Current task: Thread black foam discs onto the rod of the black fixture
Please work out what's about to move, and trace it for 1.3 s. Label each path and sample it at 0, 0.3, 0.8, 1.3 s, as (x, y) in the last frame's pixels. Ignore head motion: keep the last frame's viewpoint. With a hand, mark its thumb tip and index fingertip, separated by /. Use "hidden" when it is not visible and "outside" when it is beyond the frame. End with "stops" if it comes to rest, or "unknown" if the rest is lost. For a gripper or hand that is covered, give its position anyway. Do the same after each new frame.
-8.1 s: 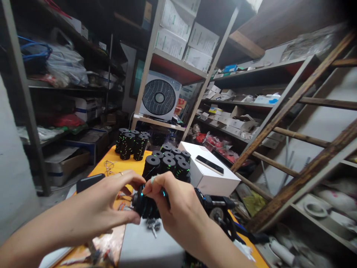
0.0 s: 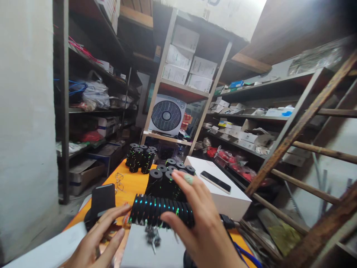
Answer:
stack of black foam discs: (160, 212) (161, 213) (86, 197) (86, 136)
right hand: (166, 212)/(173, 177) (199, 234)/(188, 197) (116, 225)/(120, 190) (89, 163)/(107, 143)

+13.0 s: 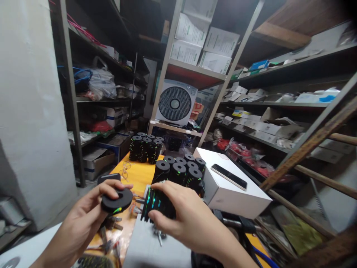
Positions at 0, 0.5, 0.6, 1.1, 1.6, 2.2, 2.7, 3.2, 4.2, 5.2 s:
stack of black foam discs: (161, 206) (162, 206) (163, 206) (162, 206) (165, 208) (164, 206) (164, 206) (162, 208) (163, 208) (171, 209)
single black foam disc: (117, 200) (131, 200) (134, 201) (141, 203) (144, 204) (143, 201) (144, 200) (143, 204) hidden hidden
left hand: (113, 195)/(112, 200) (139, 206)/(132, 202) (141, 212)/(134, 202) (132, 200)/(137, 201) (151, 206)/(156, 184) (149, 214)/(152, 176) (150, 211)/(150, 194) (147, 217)/(148, 194) (157, 215)/(155, 193) (169, 223)/(166, 192)
right hand: (154, 214)/(149, 191) (154, 216)/(149, 193) (154, 214)/(149, 192) (154, 213)/(149, 192) (156, 203)/(154, 181) (150, 214)/(152, 197) (150, 212)/(152, 196) (151, 212)/(152, 194) (149, 216)/(152, 187) (164, 193)/(161, 198)

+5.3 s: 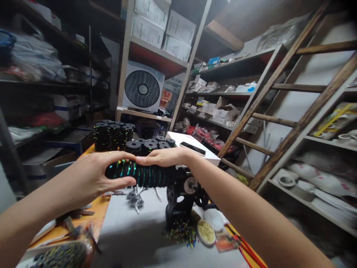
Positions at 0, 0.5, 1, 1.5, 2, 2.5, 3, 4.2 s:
stack of black foam discs: (142, 173) (142, 173) (145, 174) (144, 171) (148, 174) stops
left hand: (137, 179)/(135, 161) (137, 180)/(135, 162) (143, 185)/(141, 162) (143, 182)/(143, 156) (149, 182)/(143, 161) (148, 182)/(142, 163) (147, 183)/(140, 166) (148, 183)/(144, 164)
right hand: (134, 161)/(135, 169) (134, 178)/(141, 176) (142, 175)/(141, 166) (142, 183)/(144, 160) (147, 175)/(145, 164) (145, 169)/(145, 168) (145, 163)/(146, 170) (148, 182)/(150, 169)

